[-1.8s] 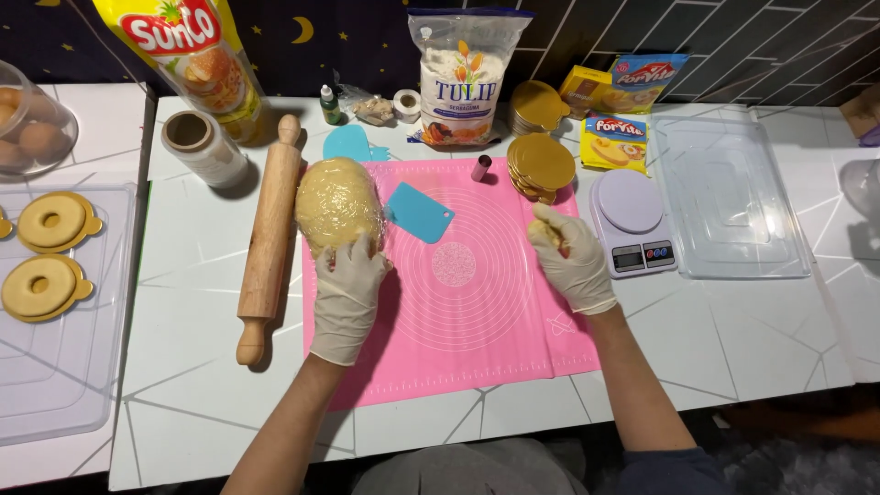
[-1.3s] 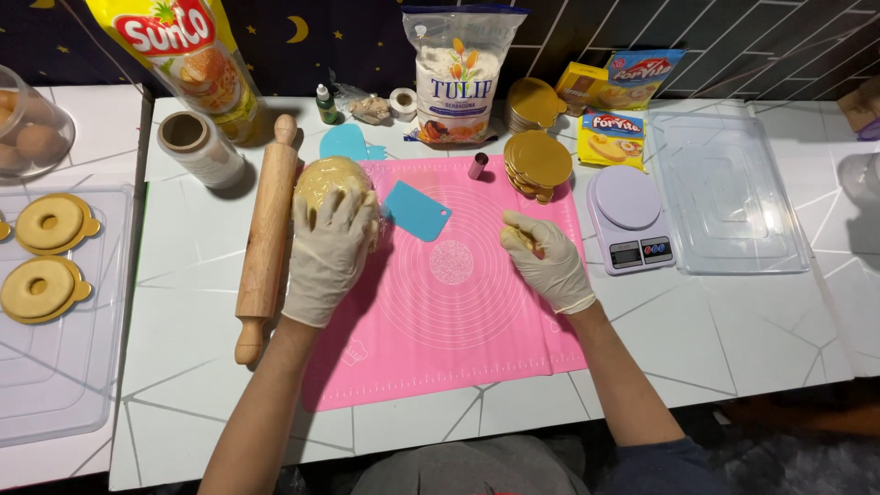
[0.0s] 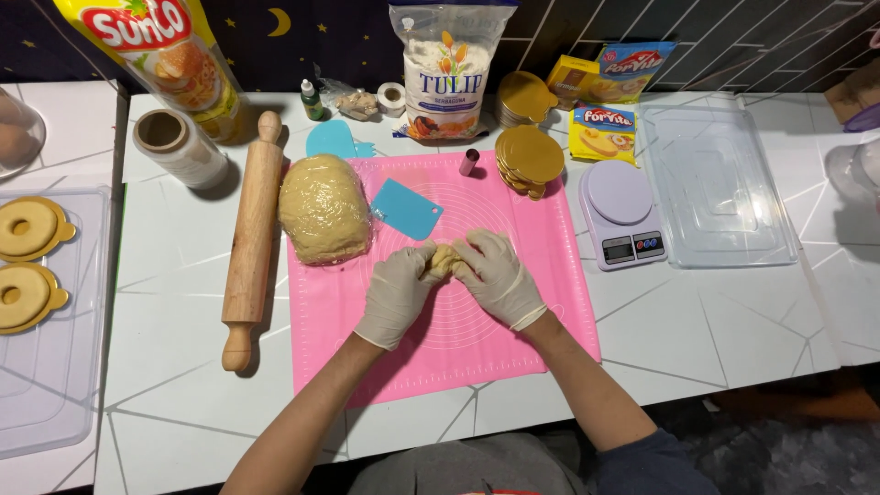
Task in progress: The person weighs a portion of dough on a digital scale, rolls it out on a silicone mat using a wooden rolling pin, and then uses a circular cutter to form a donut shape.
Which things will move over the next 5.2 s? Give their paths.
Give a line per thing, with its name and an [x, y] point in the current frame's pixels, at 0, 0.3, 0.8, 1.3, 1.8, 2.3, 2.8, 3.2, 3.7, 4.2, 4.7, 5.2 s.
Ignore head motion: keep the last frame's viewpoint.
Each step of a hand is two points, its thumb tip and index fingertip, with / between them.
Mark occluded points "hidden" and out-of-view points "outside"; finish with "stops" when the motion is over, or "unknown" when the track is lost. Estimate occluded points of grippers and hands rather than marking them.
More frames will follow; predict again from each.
small piece of dough: [443, 260] [445, 258] [447, 257] [441, 264] [450, 269] [457, 287] stops
wooden rolling pin: [253, 237] [253, 237] [253, 237] [253, 237] [252, 233] [390, 259] [438, 275] [436, 268] [440, 257] [440, 251] [446, 257] [450, 270]
left hand: [451, 269]/[440, 250] [443, 271]/[433, 260] [437, 277]/[445, 233] [322, 244]/[286, 214] [276, 274]/[223, 274] [352, 314]/[322, 258] [422, 301]/[406, 247] [407, 275]/[392, 261] [416, 258]/[402, 241] [423, 238]/[404, 229] [437, 247]/[409, 241] [441, 264]/[414, 263]
right hand: [449, 267]/[453, 243] [454, 258]/[451, 242] [457, 297]/[444, 261] [444, 280]/[437, 250] [436, 275]/[438, 249] [515, 264]/[514, 247] [481, 225]/[483, 221] [481, 233]/[490, 245] [477, 211]/[492, 228] [487, 199]/[495, 222] [492, 206]/[504, 235] [499, 227]/[515, 248]

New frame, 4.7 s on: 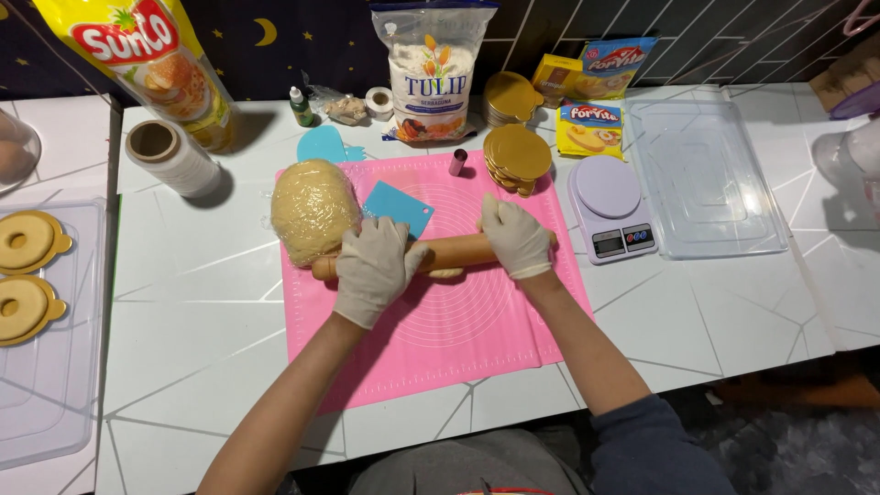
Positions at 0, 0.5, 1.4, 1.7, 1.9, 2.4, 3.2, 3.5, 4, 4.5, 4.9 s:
small piece of dough: [445, 274] [445, 274] [451, 256] stops
wooden rolling pin: [436, 254] [441, 267] [441, 272] [442, 280] [444, 299] [459, 292] [446, 249] [455, 280] [456, 277] [450, 256] [456, 279]
left hand: [427, 245]/[399, 241] [431, 262]/[405, 262] [460, 254]/[449, 254] [450, 246]/[443, 251] [446, 242]/[441, 243] [413, 254]/[419, 246] [404, 224]/[400, 181] [418, 293]/[416, 248] [416, 281]/[412, 242] [404, 240]/[406, 200] [433, 276]/[420, 251]
right hand: [480, 203]/[493, 232] [488, 224]/[505, 244] [470, 250]/[480, 253] [468, 289]/[472, 252] [463, 317]/[473, 278] [502, 311]/[492, 260] [485, 235]/[490, 216] [487, 276]/[496, 257] [485, 265]/[496, 257] [480, 236]/[490, 232] [480, 265]/[478, 252]

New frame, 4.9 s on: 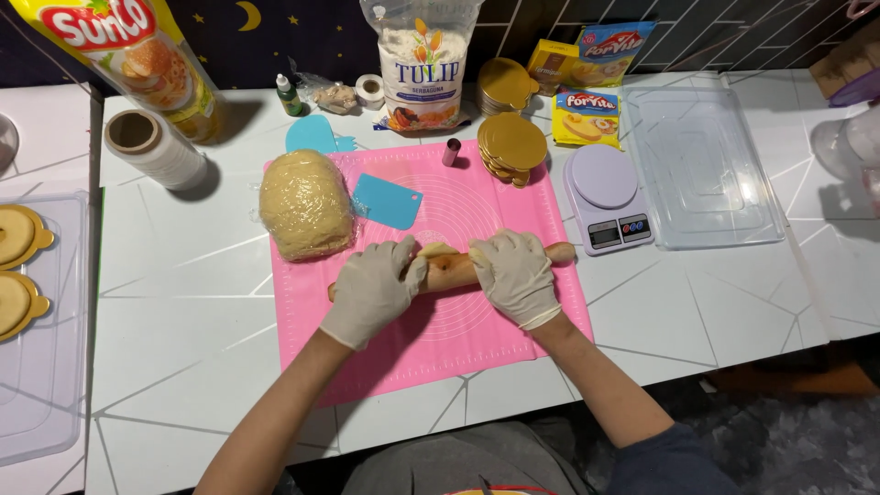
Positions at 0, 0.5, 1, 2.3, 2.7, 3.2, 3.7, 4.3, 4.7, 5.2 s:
small piece of dough: [437, 250] [442, 255] [438, 270] stops
wooden rolling pin: [450, 272] [446, 279] [451, 313] [448, 261] [444, 229] [444, 232] [446, 238] [446, 245] [448, 258] [446, 245]
left hand: [426, 270]/[413, 244] [442, 248]/[430, 248] [435, 234]/[422, 220] [422, 290]/[402, 243] [428, 232]/[397, 179] [434, 246]/[394, 192] [434, 260]/[397, 204] [429, 263]/[401, 211] [430, 290]/[401, 242] [419, 256]/[396, 213]
right hand: [475, 258]/[472, 245] [461, 282]/[465, 245] [466, 327]/[470, 284] [460, 268]/[473, 248] [460, 203]/[472, 209] [458, 207]/[476, 215] [464, 215]/[485, 222] [463, 229]/[479, 230] [466, 249]/[468, 230] [462, 227]/[469, 225]

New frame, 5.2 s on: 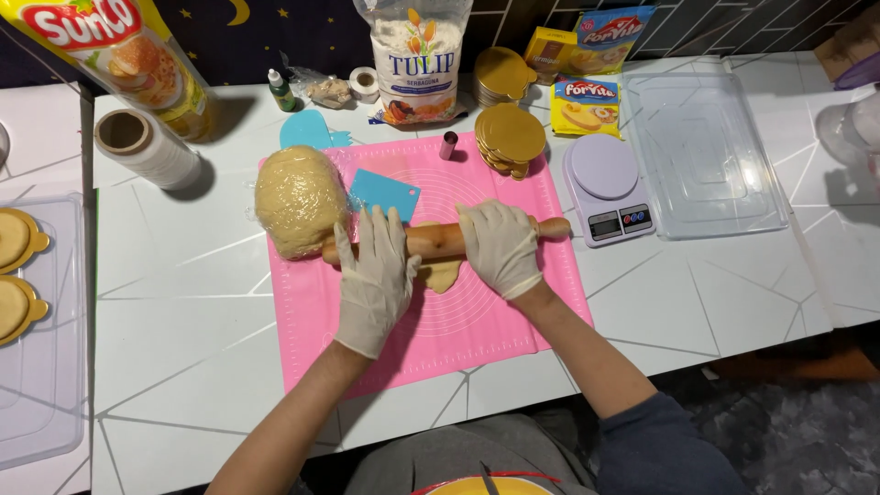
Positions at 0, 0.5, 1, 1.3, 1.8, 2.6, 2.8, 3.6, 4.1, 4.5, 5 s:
small piece of dough: [439, 271] [439, 271] [440, 287] [434, 253] stops
wooden rolling pin: [444, 241] [447, 257] [445, 262] [449, 276] [450, 300] [449, 294] [449, 294] [447, 260] [444, 258] [454, 307] [474, 253]
blue rectangular dough scraper: [385, 195] [385, 195] [385, 195] [385, 195] [402, 200] [400, 200] [403, 179] [314, 134] [280, 179] stops
left hand: [417, 253]/[393, 210] [422, 265]/[396, 238] [446, 241]/[436, 244] [433, 230]/[424, 232] [394, 209]/[393, 164] [410, 233]/[394, 181] [417, 187]/[404, 170] [310, 155]/[296, 99] [428, 273]/[416, 233] [431, 337]/[406, 297] [447, 277]/[429, 234]
right hand: [461, 222]/[468, 220] [465, 253]/[461, 224] [464, 265]/[461, 232] [470, 289]/[469, 259] [467, 315]/[473, 280] [458, 305]/[460, 264] [457, 303]/[458, 263] [448, 239]/[463, 222] [449, 228]/[468, 236] [460, 319]/[471, 282] [484, 273]/[488, 228]

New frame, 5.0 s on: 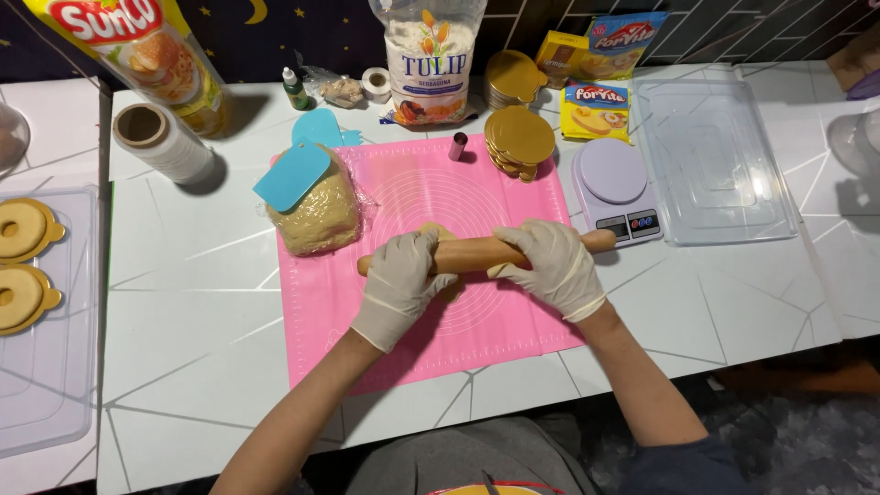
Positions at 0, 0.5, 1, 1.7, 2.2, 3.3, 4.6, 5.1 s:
wooden rolling pin: [481, 253] [472, 220] [477, 241] [471, 230] [471, 234] [475, 271] [475, 285] [475, 302]
left hand: [454, 277]/[437, 233] [440, 197]/[427, 169] [455, 258]/[428, 202] [445, 236]/[418, 182] [443, 242]/[417, 191] [443, 304]/[426, 262] [413, 294]/[418, 292] [431, 338]/[431, 311]
right hand: [491, 273]/[496, 229] [486, 210]/[486, 198] [482, 257]/[494, 212] [479, 233]/[490, 200] [479, 233]/[500, 214] [485, 290]/[507, 254] [499, 301]/[503, 265] [500, 312]/[502, 271]

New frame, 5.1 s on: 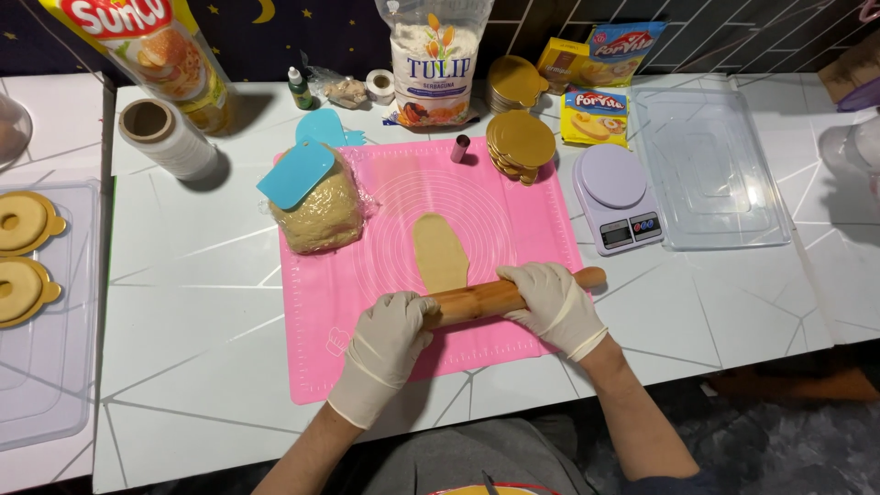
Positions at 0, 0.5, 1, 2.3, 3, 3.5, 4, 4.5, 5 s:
small piece of dough: [440, 256] [440, 256] [440, 256] [441, 267] [449, 259] [445, 241] [456, 211] [439, 194] [454, 197]
wooden rolling pin: [476, 301] [476, 303] [178, 264] [224, 268] stops
left hand: [430, 337]/[431, 309] [445, 350]/[439, 294] [240, 306]/[200, 309] [272, 259]/[243, 227] [401, 210]/[406, 194] [430, 243]/[441, 249] [448, 252]/[452, 242] [441, 223]/[448, 216] [444, 234]/[446, 220]
right hand: [499, 312]/[502, 271] [508, 298]/[469, 302] [575, 186]/[642, 133] [427, 223]/[430, 220] [427, 231]/[431, 227] [436, 213]/[435, 202] [449, 208]/[448, 198] [459, 211]/[441, 199] [464, 210]/[463, 205]

